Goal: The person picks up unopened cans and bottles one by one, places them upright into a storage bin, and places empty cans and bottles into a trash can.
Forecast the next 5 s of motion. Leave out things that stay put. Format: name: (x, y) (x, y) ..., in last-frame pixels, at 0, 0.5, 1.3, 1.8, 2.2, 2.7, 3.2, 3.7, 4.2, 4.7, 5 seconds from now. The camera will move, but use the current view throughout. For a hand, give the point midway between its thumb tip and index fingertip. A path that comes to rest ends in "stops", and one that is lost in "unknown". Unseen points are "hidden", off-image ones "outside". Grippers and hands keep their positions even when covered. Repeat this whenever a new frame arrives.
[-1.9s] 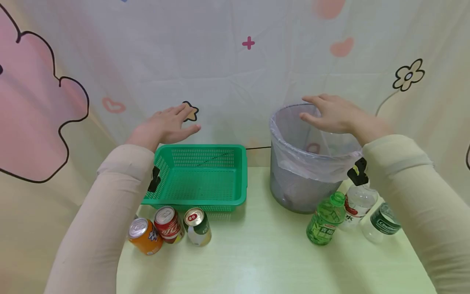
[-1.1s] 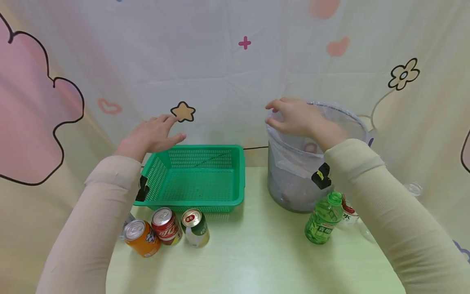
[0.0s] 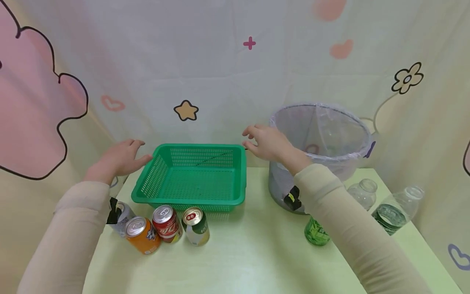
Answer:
left hand: (155, 149) (147, 159) (143, 175) (142, 185) (139, 190) (137, 195) (136, 201) (136, 207) stops
right hand: (244, 141) (243, 149) (248, 162) (251, 166) (251, 169) (248, 171) (245, 172) (243, 174) stops

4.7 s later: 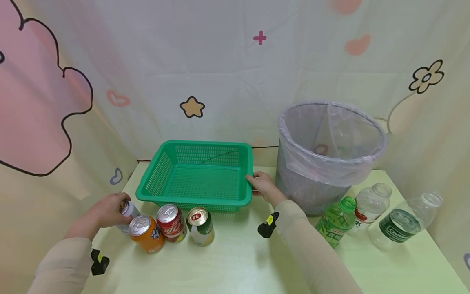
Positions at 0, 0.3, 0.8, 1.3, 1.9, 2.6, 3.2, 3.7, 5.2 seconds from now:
silver-white drink can: (128, 216) (128, 216) (128, 216) (127, 211) (117, 194) (120, 169) (144, 165) (157, 172) (169, 180)
left hand: (141, 207) (140, 207) (140, 208) (137, 200) (131, 184) (132, 161) (154, 156) (166, 163) (178, 171)

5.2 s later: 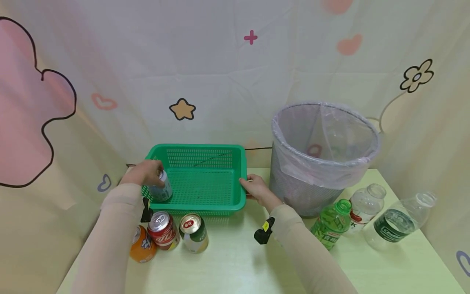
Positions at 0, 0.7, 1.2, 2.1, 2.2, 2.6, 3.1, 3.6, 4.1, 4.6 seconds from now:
silver-white drink can: (160, 185) (165, 181) (166, 176) (166, 172) (166, 172) (169, 171) (170, 168) stops
left hand: (170, 175) (172, 171) (174, 167) (172, 162) (172, 162) (173, 159) (174, 157) (174, 154) stops

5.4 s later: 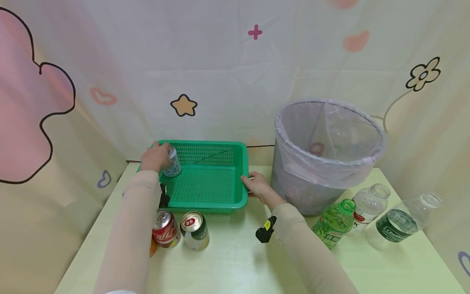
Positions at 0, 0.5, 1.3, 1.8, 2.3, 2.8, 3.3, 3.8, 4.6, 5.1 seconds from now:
orange Fanta can: (153, 247) (153, 247) (153, 247) (153, 247) (153, 247) (153, 247) (153, 247) (153, 247) (142, 243) (142, 242)
left hand: (176, 152) (176, 143) (177, 148) (177, 159) (176, 170) (171, 185) (164, 199) (159, 214) (157, 223) (155, 225)

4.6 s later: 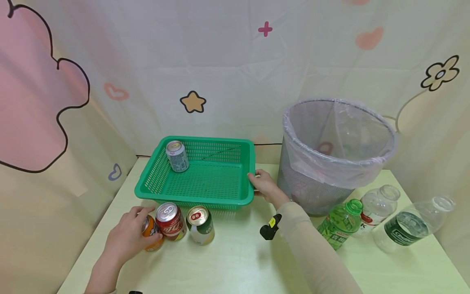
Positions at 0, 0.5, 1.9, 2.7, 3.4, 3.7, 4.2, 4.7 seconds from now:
orange Fanta can: (151, 233) (150, 232) (149, 233) (141, 224) (135, 213) (134, 205) (135, 192) (147, 176)
left hand: (164, 217) (163, 218) (161, 220) (154, 211) (147, 201) (146, 194) (146, 182) (157, 167)

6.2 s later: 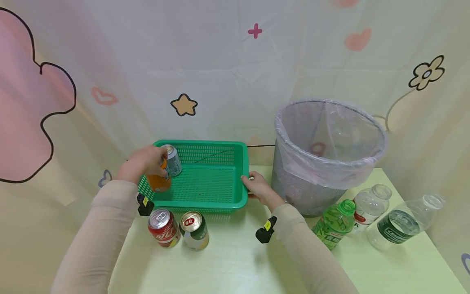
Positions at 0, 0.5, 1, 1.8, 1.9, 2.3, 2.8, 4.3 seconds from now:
left hand: (172, 165) (177, 168) (175, 169) (176, 168) (176, 168) (176, 168) (176, 168) (180, 152)

